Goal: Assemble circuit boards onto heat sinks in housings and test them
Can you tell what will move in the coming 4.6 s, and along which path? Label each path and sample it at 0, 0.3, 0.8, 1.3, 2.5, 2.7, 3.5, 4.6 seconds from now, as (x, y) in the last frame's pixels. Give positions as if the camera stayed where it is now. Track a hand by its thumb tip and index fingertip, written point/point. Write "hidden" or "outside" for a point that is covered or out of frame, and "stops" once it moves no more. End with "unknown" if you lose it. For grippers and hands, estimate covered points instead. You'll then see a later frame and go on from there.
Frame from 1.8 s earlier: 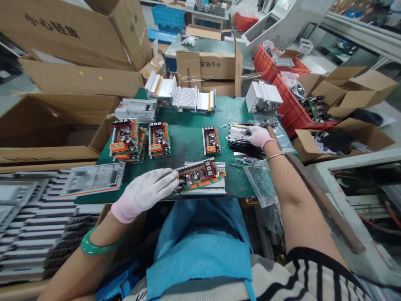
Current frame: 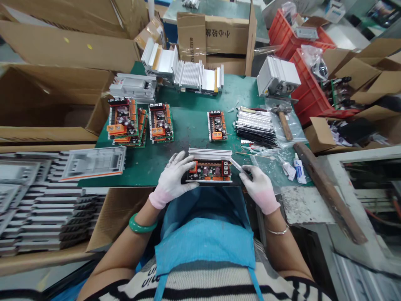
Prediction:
right hand: (241, 173)/(240, 169) (246, 176)/(243, 173) (251, 164)/(254, 159) (237, 164)/(233, 156) (237, 169)/(234, 167) (236, 168)/(233, 167) (235, 167)/(231, 166) (240, 159)/(238, 151)

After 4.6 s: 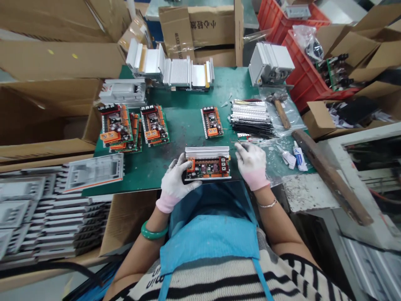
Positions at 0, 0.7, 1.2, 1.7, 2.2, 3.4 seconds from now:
aluminium heat sink with yellow tape: (207, 161) (189, 172) (189, 172) (189, 172) (198, 166) (201, 178)
grey plastic housing cover: (95, 171) (87, 180) (171, 201) (206, 176) (204, 167) (203, 165)
left hand: (200, 181)/(189, 163) (125, 172)/(101, 169) (176, 225)/(172, 197) (202, 212)/(191, 163) (200, 185)/(192, 154) (199, 189)/(192, 157)
right hand: (237, 153)/(234, 145) (240, 168)/(241, 159) (211, 201)/(209, 192) (236, 170)/(237, 157) (226, 160)/(225, 151) (219, 181)/(219, 164)

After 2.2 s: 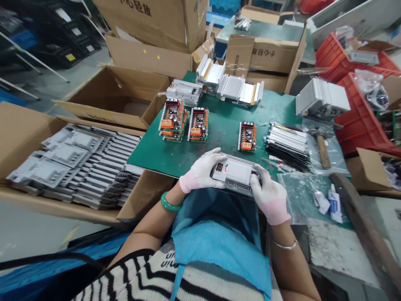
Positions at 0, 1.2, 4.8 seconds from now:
aluminium heat sink with yellow tape: (237, 171) (240, 183) hidden
grey plastic housing cover: (236, 174) (237, 172) outside
right hand: (255, 176)/(255, 167) (244, 193)/(250, 177) (324, 186)/(326, 171)

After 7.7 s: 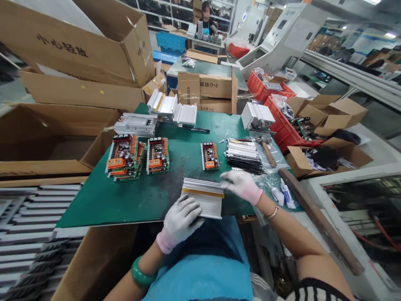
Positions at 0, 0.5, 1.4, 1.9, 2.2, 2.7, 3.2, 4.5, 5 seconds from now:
thin black strip: hidden hidden (213, 211) (209, 191) (209, 189) (207, 189) (204, 190) (216, 206) (228, 205)
left hand: (202, 215)/(203, 211) (209, 211)/(208, 208) (202, 213)/(201, 213) (211, 214)/(209, 211) (211, 214)/(209, 211) (211, 214)/(208, 210) (212, 215)/(209, 210) (198, 205)/(198, 195) (197, 204)/(196, 194)
right hand: (221, 180)/(221, 176) (248, 161)/(248, 161) (223, 212)/(222, 211) (234, 198)/(225, 196) (229, 195)/(222, 194) (234, 194)/(225, 193) (219, 197)/(214, 195) (238, 209)/(230, 208) (249, 209)/(241, 208)

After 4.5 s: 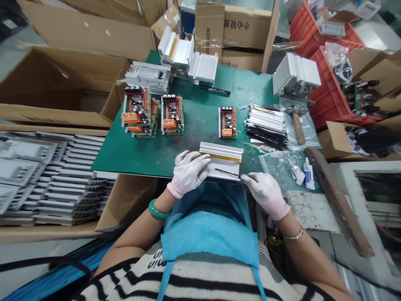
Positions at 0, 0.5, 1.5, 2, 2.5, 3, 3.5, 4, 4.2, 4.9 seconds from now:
orange and green circuit board: (227, 122) (227, 122) (227, 122) (227, 122) (227, 122) (227, 120) (219, 128) (218, 167) (218, 170) (219, 165)
thin black strip: (228, 173) (240, 174) (232, 174) (228, 173) (223, 172) (216, 171) (216, 171) hidden hidden hidden
thin silver metal strip: hidden hidden hidden hidden hidden hidden hidden hidden (275, 109) (257, 165)
left hand: (210, 169)/(210, 161) (209, 168)/(209, 160) (224, 181)/(225, 177) (218, 178)/(218, 174) (223, 160)/(223, 143) (222, 141)/(233, 127) (206, 142)/(213, 135) (184, 163)/(200, 166) (192, 163)/(207, 166) (194, 163)/(206, 164)
right hand: (249, 180)/(241, 178) (261, 181)/(252, 179) (250, 178)/(245, 179) (242, 176)/(240, 173) (240, 175)/(239, 172) (254, 148)/(253, 147) (268, 119)/(268, 118) (270, 110)/(270, 112) (281, 116)/(275, 116) (256, 172)/(258, 160)

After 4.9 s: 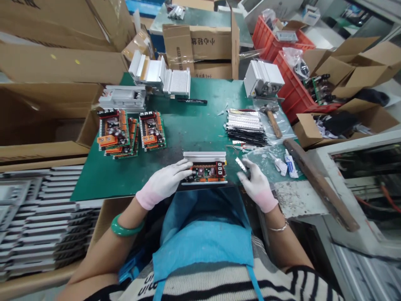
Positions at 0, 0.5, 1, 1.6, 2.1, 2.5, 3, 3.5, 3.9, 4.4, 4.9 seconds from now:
thin silver metal strip: (241, 165) (233, 165) (233, 168) (234, 164) (234, 162) hidden hidden hidden hidden hidden hidden
left hand: (180, 175)/(192, 173) (193, 185)/(191, 167) stops
right hand: (241, 172)/(242, 160) (236, 171)/(233, 165) (237, 171)/(232, 167) (239, 161)/(242, 155) (242, 159)/(245, 149) (231, 150)/(228, 148) (232, 157)/(229, 155) (230, 165)/(226, 164) (230, 163)/(225, 161) (230, 158)/(228, 161) (233, 156)/(232, 151)

